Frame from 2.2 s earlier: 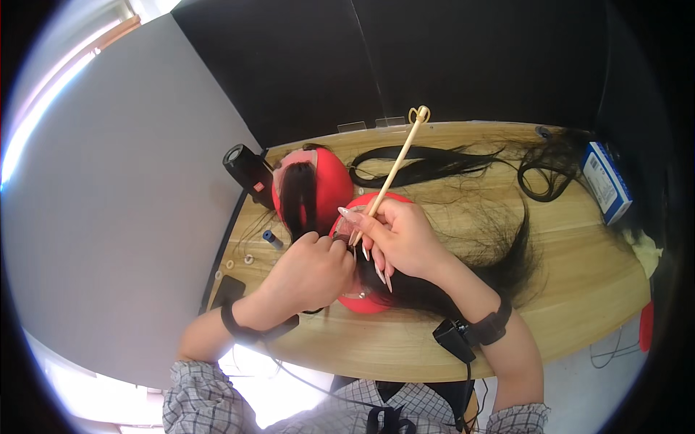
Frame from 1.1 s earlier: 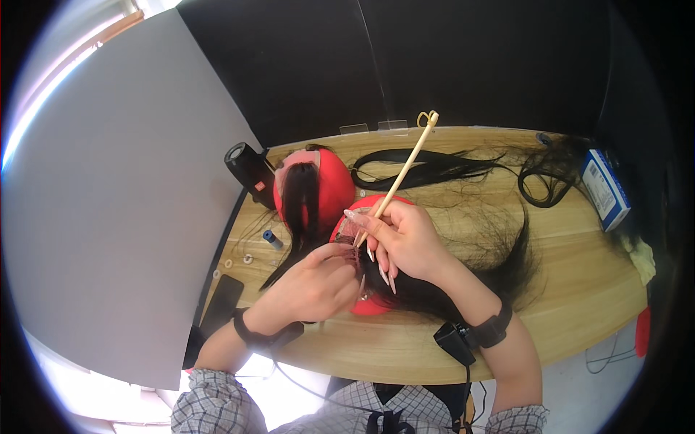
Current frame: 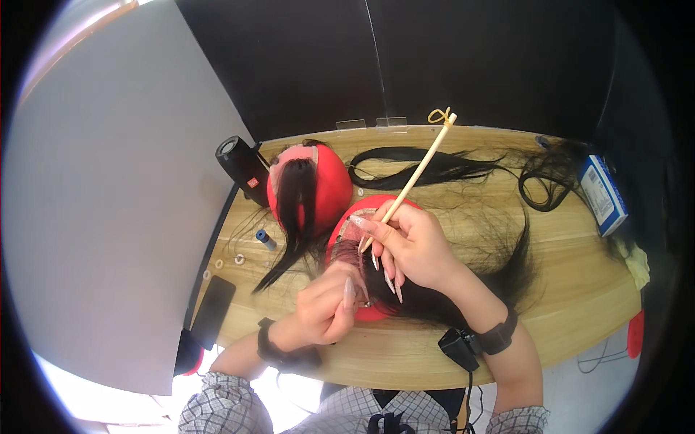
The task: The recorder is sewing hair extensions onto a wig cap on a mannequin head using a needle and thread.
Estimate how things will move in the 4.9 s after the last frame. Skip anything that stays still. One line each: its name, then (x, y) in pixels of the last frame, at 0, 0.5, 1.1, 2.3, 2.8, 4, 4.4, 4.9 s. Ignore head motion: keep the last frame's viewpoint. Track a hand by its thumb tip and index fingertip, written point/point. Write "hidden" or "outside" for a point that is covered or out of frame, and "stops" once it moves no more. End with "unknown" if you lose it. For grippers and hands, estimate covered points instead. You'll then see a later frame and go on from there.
wooden hook needle with rubber band: (409, 183) (414, 188) (416, 190) (411, 185) (409, 183) (414, 192) (401, 183) (417, 167)
thin folded lock of black hair: hidden hidden (336, 344) (336, 344) hidden (364, 311) (359, 311) (346, 304)
left hand: (347, 289)/(354, 302) (365, 299)/(363, 303) stops
right hand: (366, 221)/(366, 235) (367, 231)/(365, 238) (369, 231)/(366, 241) (365, 231)/(363, 237) (368, 228)/(365, 234) (366, 240)/(364, 243) (364, 236)/(367, 245) (385, 204)/(388, 217)

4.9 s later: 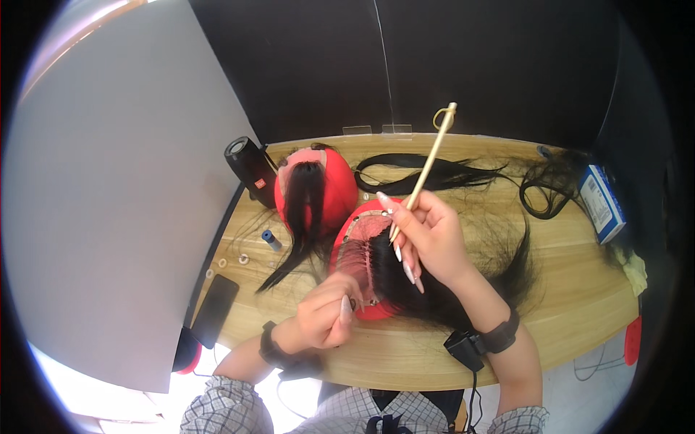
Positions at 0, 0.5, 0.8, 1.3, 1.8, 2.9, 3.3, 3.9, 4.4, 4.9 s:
wooden hook needle with rubber band: (425, 173) (579, 175) (556, 260) (415, 291) (477, 265) (424, 274) (405, 272) (544, 205) (564, 209) (418, 262)
thin folded lock of black hair: (352, 304) (300, 232) (314, 227) (356, 229) (311, 245) (364, 180) (351, 182) (248, 220) (263, 217) (352, 186)
left hand: (349, 305)/(348, 316) (283, 204)/(300, 242) (294, 196)/(354, 208) (329, 213)/(367, 219) (315, 173)/(326, 209) (335, 181)/(375, 176) (329, 175)/(362, 193) (228, 141)/(242, 181) (252, 144)/(270, 199) (324, 178)/(340, 227)
right hand: (393, 206)/(395, 219) (515, 135)/(501, 139) (453, 182)/(446, 117) (358, 246)/(321, 160) (408, 174)/(387, 144) (386, 224)/(387, 158) (369, 200)/(365, 181) (492, 147)/(478, 139) (537, 136)/(526, 127) (373, 222)/(359, 134)

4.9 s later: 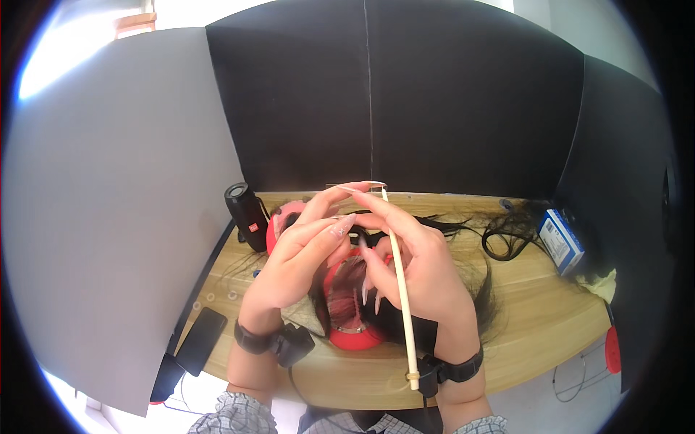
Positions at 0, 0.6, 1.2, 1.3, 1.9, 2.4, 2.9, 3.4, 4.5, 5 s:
wooden hook needle with rubber band: (402, 284) (409, 280) (461, 259) (453, 273) (382, 278) (396, 278) (510, 261) (505, 226) (455, 324) (494, 292)
thin folded lock of black hair: (356, 230) (349, 233) (303, 249) (299, 246) (312, 234) (315, 230) (283, 234) (239, 259) (276, 313) (268, 310)
left hand: (338, 223)/(344, 260) (332, 221)/(352, 204) (287, 184)/(295, 224) (286, 183)/(292, 223) (302, 186)/(314, 219) (283, 178)/(294, 211) (256, 173)/(268, 204) (207, 178)/(220, 202) (348, 298)/(349, 308) (327, 290)/(331, 307)
right hand: (368, 257)/(362, 194) (367, 235)/(359, 219) (440, 205)/(435, 205) (406, 214)/(391, 222) (325, 256)/(345, 246) (343, 257)/(357, 242) (457, 239)/(458, 228) (509, 193)/(513, 179) (441, 310)/(435, 300) (485, 287)/(481, 271)

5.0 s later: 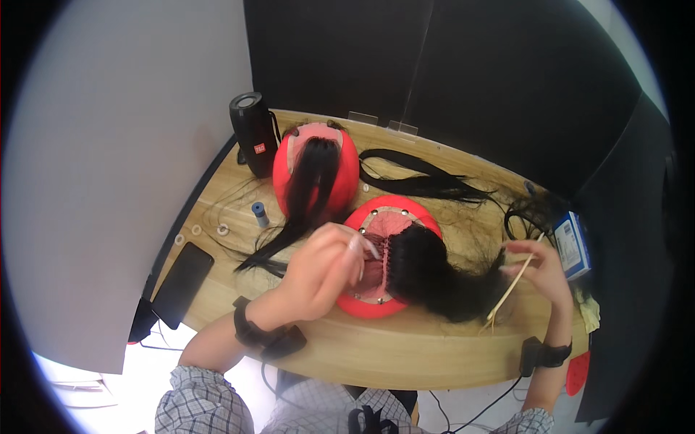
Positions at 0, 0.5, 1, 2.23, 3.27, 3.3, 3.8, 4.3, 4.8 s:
wooden hook needle with rubber band: (514, 282) (504, 219) (470, 209) (461, 206) (464, 208) (464, 208) (458, 202) (445, 198) (432, 189)
thin folded lock of black hair: (271, 266) (279, 276) (286, 273) (286, 267) (287, 268) (287, 267) (288, 267) (284, 268) (359, 229)
left hand: (354, 250)/(353, 270) (377, 295)/(365, 300) (367, 280)/(363, 288) (352, 273)/(353, 280) (355, 274)/(357, 277) (355, 274)/(357, 277) (356, 275)/(357, 277) (350, 267)/(353, 273) (343, 218)/(350, 252)
right hand: (507, 274)/(506, 255) (503, 189)/(441, 207) (452, 195)/(424, 219) (407, 232)/(407, 241) (404, 237)/(408, 245) (404, 238)/(407, 246) (404, 232)/(406, 245) (419, 209)/(402, 227) (397, 215)/(388, 222)

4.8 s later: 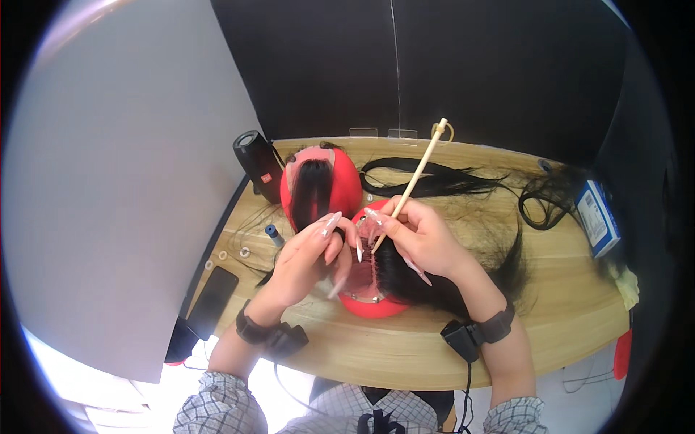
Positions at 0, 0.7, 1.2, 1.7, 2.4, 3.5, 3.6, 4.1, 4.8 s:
wooden hook needle with rubber band: (410, 187) (402, 184) (396, 178) (399, 178) stops
thin folded lock of black hair: (339, 233) (356, 235) (356, 238) (357, 240) (359, 244) (295, 273) (294, 270) (294, 266) (298, 272)
left hand: (322, 225)/(335, 255) (342, 222)/(337, 249) (345, 229)/(361, 242) (347, 231)/(349, 257) (348, 238)/(345, 264) (362, 301)/(357, 296) (360, 297)/(356, 289) (359, 288)/(356, 280) (354, 295)/(357, 289)
right hand: (379, 216)/(375, 225) (373, 249)/(360, 219) (368, 245)/(365, 227) (369, 250)/(370, 236) (370, 251)/(371, 238) (373, 208)/(375, 227) (375, 209)/(377, 229) (378, 209)/(378, 228) (378, 202)/(384, 229)

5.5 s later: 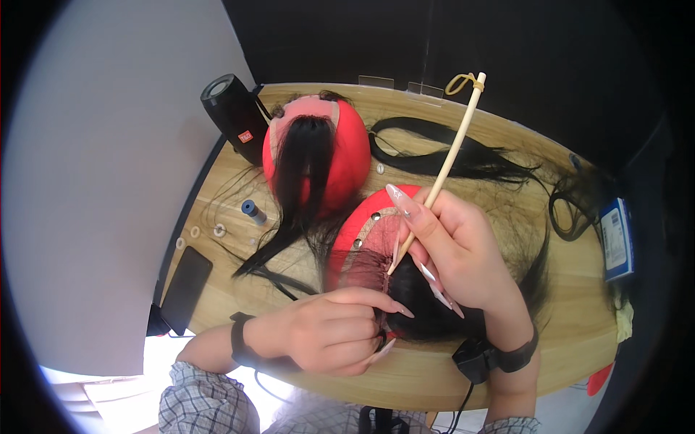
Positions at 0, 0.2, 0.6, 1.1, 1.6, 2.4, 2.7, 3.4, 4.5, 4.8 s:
wooden hook needle with rubber band: (441, 177) (442, 177) (450, 178) (458, 180) (462, 180) (480, 187) (476, 184) (479, 188) (472, 184) (468, 181)
left hand: (375, 334)/(366, 339) (379, 336)/(367, 344) (384, 335)/(369, 343) (386, 333)/(369, 343) (385, 332)/(369, 342) (388, 339)/(371, 342) (388, 337)/(372, 343) (385, 356)/(370, 349) (386, 354)/(372, 356) (386, 353)/(371, 354)
right hand: (403, 203)/(402, 241) (404, 210)/(397, 237) (406, 219)/(399, 234) (409, 220)/(404, 238) (409, 221)/(403, 243) (413, 229)/(401, 239) (409, 228)/(401, 237) (424, 221)/(410, 236) (419, 234)/(402, 235) (407, 234)/(399, 218)

